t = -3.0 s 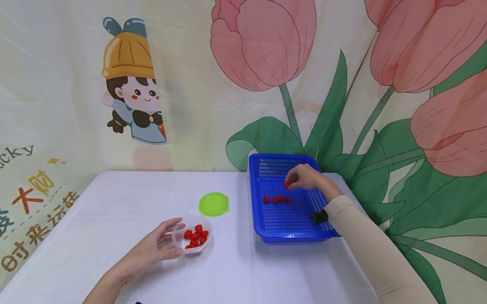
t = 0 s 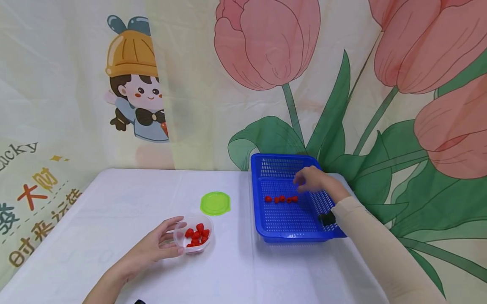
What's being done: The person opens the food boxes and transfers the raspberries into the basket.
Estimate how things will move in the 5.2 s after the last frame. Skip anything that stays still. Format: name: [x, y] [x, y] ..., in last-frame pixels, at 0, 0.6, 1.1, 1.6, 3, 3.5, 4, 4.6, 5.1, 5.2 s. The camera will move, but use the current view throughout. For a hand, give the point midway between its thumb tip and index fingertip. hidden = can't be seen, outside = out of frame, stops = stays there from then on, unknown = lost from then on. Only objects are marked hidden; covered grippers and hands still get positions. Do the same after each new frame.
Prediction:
red raspberry: [200, 227] [200, 227] [200, 227] [200, 227] [200, 227] [199, 228] [199, 228] [202, 224] [235, 196] [244, 192]
right hand: [282, 186] [256, 183] [222, 196] [196, 214] [186, 226] [185, 227] [187, 228] [191, 224] [223, 199] [231, 194]

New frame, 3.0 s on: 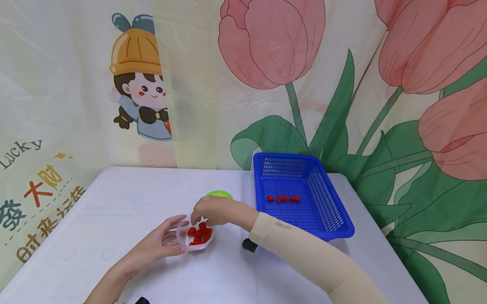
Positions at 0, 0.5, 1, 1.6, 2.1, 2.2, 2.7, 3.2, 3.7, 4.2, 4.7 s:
red raspberry: [202, 226] [202, 226] [202, 226] [205, 223] [238, 195] [247, 191] [279, 181] [290, 184] [281, 193] [273, 200] [271, 206]
right hand: [189, 224] [188, 226] [189, 226] [194, 223] [226, 198] [234, 193] [265, 182] [277, 184] [269, 192] [261, 200] [258, 205]

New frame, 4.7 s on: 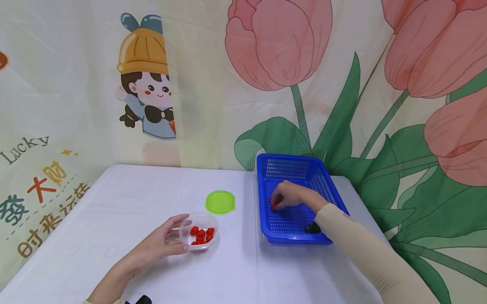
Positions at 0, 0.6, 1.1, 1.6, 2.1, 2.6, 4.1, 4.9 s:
right hand: [261, 206] [262, 204] [261, 192] [244, 191] [216, 203] [196, 218] [188, 230] [189, 233]

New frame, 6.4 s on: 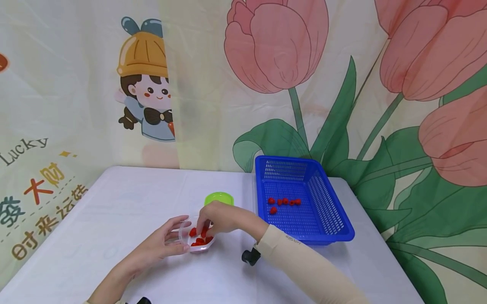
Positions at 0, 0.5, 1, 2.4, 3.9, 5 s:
red raspberry: [204, 232] [215, 217] [252, 194] [283, 208] stops
right hand: [191, 232] [203, 218] [238, 196] [269, 207] [231, 197] [189, 223]

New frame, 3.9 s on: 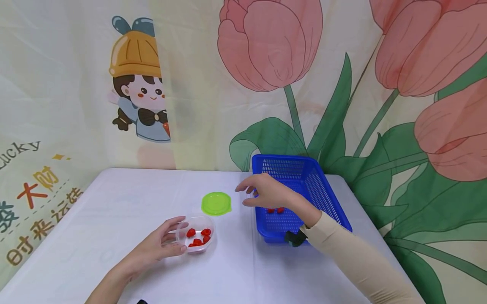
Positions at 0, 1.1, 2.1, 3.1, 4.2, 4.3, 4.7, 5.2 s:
red raspberry: [191, 232] [191, 232] [191, 232] [193, 236] [193, 235] [193, 236] [197, 234] [205, 229]
right hand: [227, 197] [186, 224] [183, 227] [183, 233] [181, 234] [182, 234] [187, 232] [195, 228]

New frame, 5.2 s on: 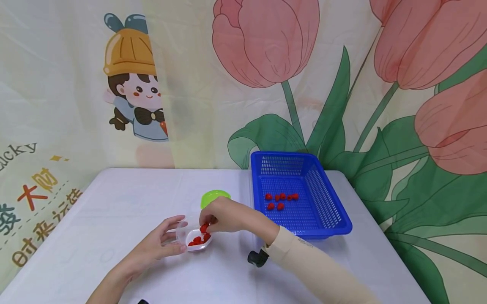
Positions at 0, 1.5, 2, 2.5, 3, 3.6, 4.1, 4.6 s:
red raspberry: [204, 228] [281, 191] [288, 198] [286, 203] stops
right hand: [193, 228] [269, 191] [276, 198] [274, 203] [276, 203] [276, 201] [262, 188] [222, 201]

